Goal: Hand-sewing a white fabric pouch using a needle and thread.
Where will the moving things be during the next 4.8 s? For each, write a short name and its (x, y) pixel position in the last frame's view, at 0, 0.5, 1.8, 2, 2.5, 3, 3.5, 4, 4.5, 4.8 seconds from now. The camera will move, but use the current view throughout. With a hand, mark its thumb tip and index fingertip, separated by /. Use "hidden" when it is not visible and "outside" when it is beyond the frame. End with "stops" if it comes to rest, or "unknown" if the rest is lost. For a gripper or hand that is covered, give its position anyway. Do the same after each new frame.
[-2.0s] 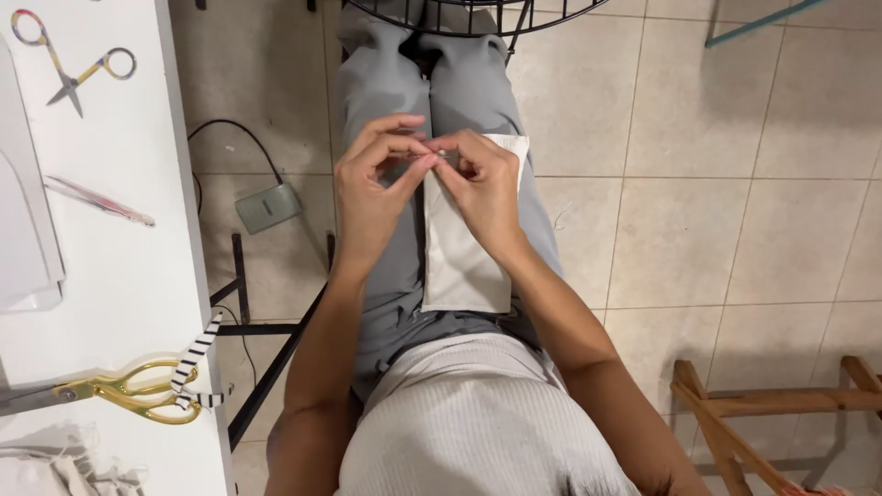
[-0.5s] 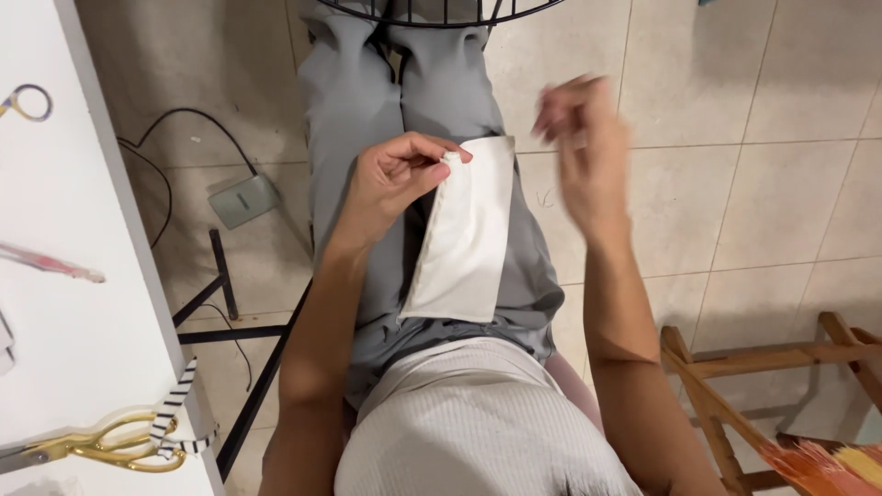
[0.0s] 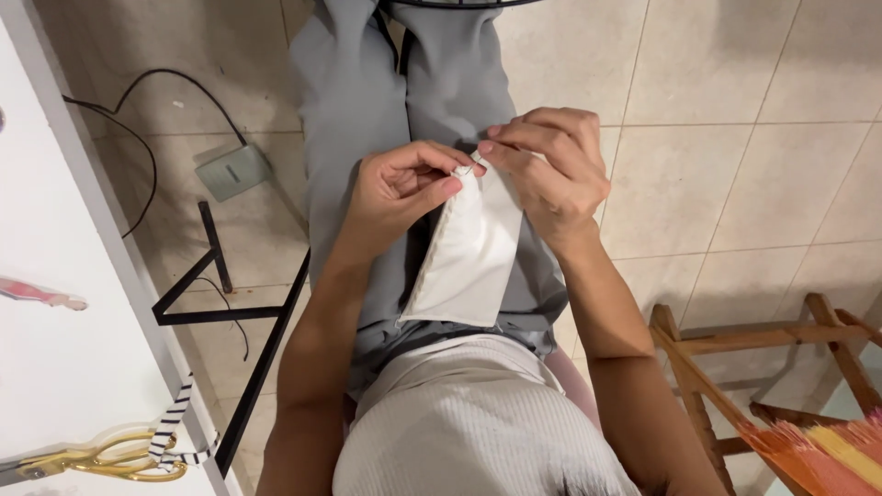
white fabric pouch: (470, 245) (469, 246) (470, 266) (501, 208) (486, 245) (488, 249) (491, 242) (508, 216) (481, 259) (484, 259)
sewing needle with white thread: (474, 157) (477, 155) (462, 194) (407, 284) (369, 427) outside (298, 492) (430, 272) (481, 168) (501, 157)
right hand: (483, 136)/(479, 149) (489, 134)/(485, 148) (468, 194)/(455, 198) (429, 284)/(417, 285) (374, 418)/(366, 412) (337, 491)/outside outside (445, 274)/(431, 249) (483, 164)/(477, 164) (509, 141)/(507, 143)

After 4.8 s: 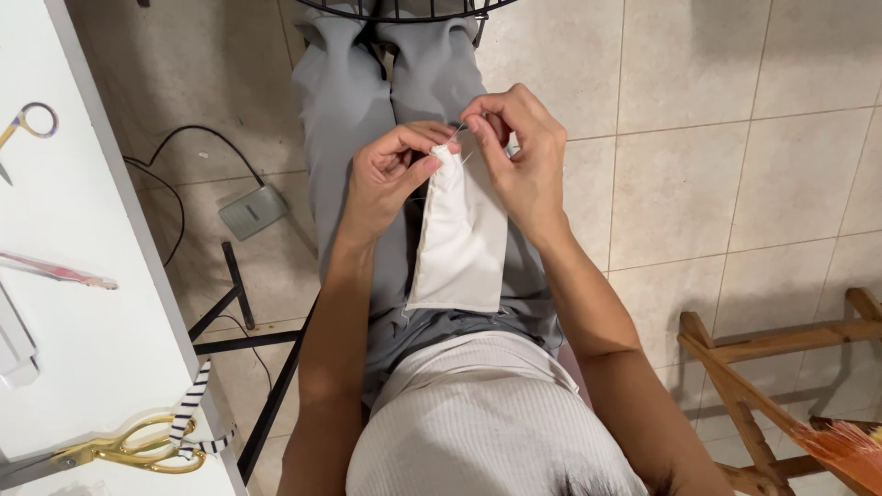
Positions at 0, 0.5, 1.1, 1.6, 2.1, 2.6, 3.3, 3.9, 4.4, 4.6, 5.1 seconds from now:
sewing needle with white thread: (459, 128) (464, 141) (433, 296) (394, 489) (328, 482) (367, 141) (422, 122) (416, 136) (402, 154) (382, 317) (409, 232)
left hand: (444, 161)/(443, 157) (423, 163)/(416, 161) (423, 148)/(411, 144) (429, 154)/(420, 151) (429, 152)/(419, 151) (420, 149)/(417, 136) (419, 157)/(412, 153) (422, 157)/(416, 155) stops
right hand: (464, 114)/(462, 115) (466, 143)/(466, 143) outside outside outside (371, 138)/(373, 136) (440, 112)/(433, 116) (423, 131)/(423, 134) (409, 164)/(407, 166) (383, 335)/(382, 320) outside

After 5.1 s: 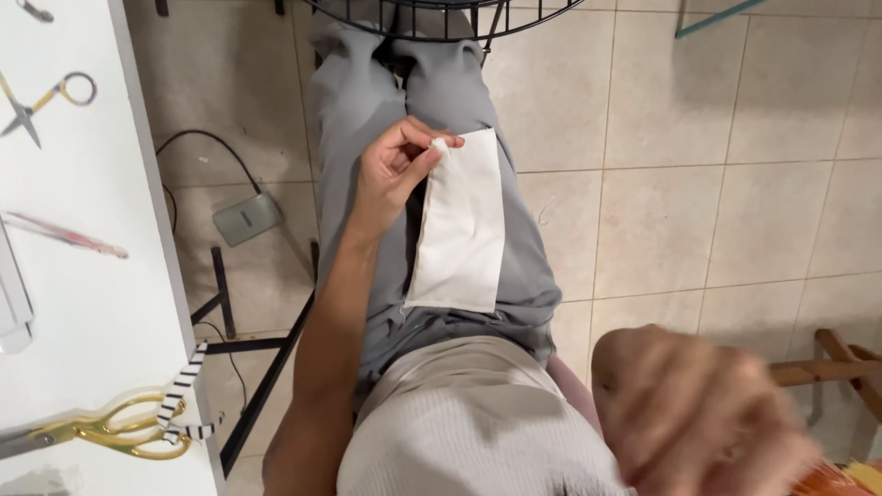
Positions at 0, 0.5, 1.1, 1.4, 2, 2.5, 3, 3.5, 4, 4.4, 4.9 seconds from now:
sewing needle with white thread: (427, 223) (454, 149) (451, 144) (454, 147) (447, 148) (526, 140) (485, 138) (447, 136) (448, 136) (439, 143) (447, 143)
right hand: (687, 485)/outside (483, 145)/(463, 152) (483, 134)/(460, 142) (483, 134)/(464, 140) (461, 143)/(452, 144) (547, 138)/(548, 138) unknown

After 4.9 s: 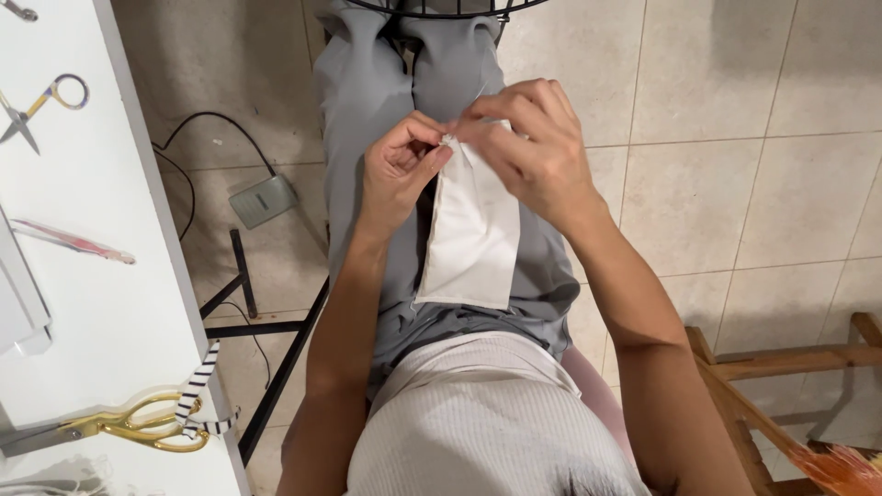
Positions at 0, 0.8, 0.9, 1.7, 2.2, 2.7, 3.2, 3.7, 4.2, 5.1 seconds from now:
white fabric pouch: (474, 223) (473, 218) (473, 214) (471, 230) (470, 222) (471, 221) (473, 221) (472, 221) (474, 222) (468, 281)
sewing needle with white thread: (451, 132) (481, 442) (456, 326) (454, 143) (775, 263) (584, 178) (459, 122) (456, 125) (458, 126) (420, 238)
right hand: (463, 134)/(452, 128) (475, 415)/(469, 424) (480, 321)/(478, 324) (458, 150)/(455, 145) (836, 328)/(856, 334) (811, 63)/(808, 69) (471, 115)/(465, 119) (467, 117)/(461, 118) (469, 115)/(463, 120) (423, 231)/(422, 232)

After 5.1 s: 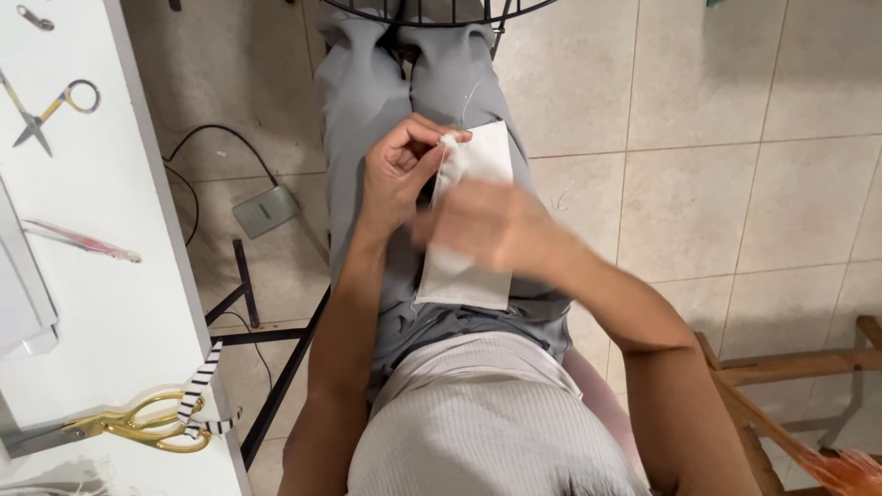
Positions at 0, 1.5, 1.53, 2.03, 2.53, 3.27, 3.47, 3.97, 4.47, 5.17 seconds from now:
white fabric pouch: (466, 277) (470, 221) (470, 221) (469, 224) (469, 227) (465, 219) (465, 219) (466, 215) (462, 214) (461, 205)
sewing needle with white thread: (418, 234) (461, 136) (460, 136) (444, 139) (444, 139) (461, 125) (466, 120) (478, 110) (514, 116) (437, 332)
left hand: (449, 151)/(445, 150) (444, 152)/(442, 146) (444, 154)/(441, 146) (442, 148)/(443, 145) (445, 152)/(438, 146) (438, 152)/(432, 148) (438, 153)/(431, 149) (435, 151)/(430, 147) (428, 155)/(418, 153) (420, 123)/(425, 106)
right hand: (420, 227)/(420, 228) (464, 139)/(467, 107) (461, 140)/(464, 99) (458, 136)/(448, 128) (451, 148)/(442, 150) outside unknown

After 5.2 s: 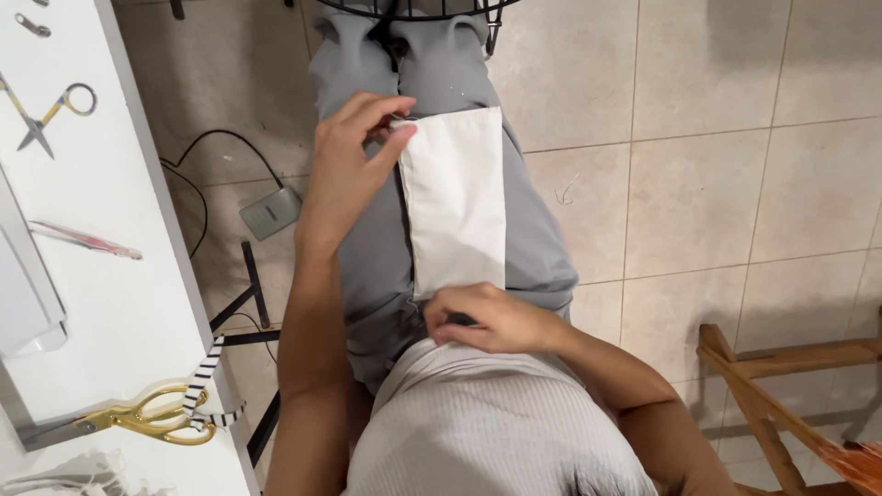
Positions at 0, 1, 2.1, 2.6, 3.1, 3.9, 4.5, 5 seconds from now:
white fabric pouch: (453, 204) (454, 221) (435, 232) (426, 236) (428, 246) (447, 230) (441, 205) (481, 242)
sewing needle with white thread: (431, 331) (421, 122) (393, 153) (380, 164) (374, 169) (390, 161) (673, 91) (834, 106)
left hand: (410, 124)/(415, 107) (416, 130)/(415, 114) (374, 116)/(374, 114) (316, 133)/(317, 98) (359, 152)/(357, 153) (367, 155)/(369, 156) (363, 140)/(364, 138) (438, 192)/(445, 185)
right hand: (434, 338)/(436, 334) (423, 120)/(432, 115) (395, 158)/(404, 164) (387, 171)/(390, 171) (380, 178)/(381, 176) (395, 162)/(391, 167) (666, 93)/(677, 87) (838, 126)/(834, 122)

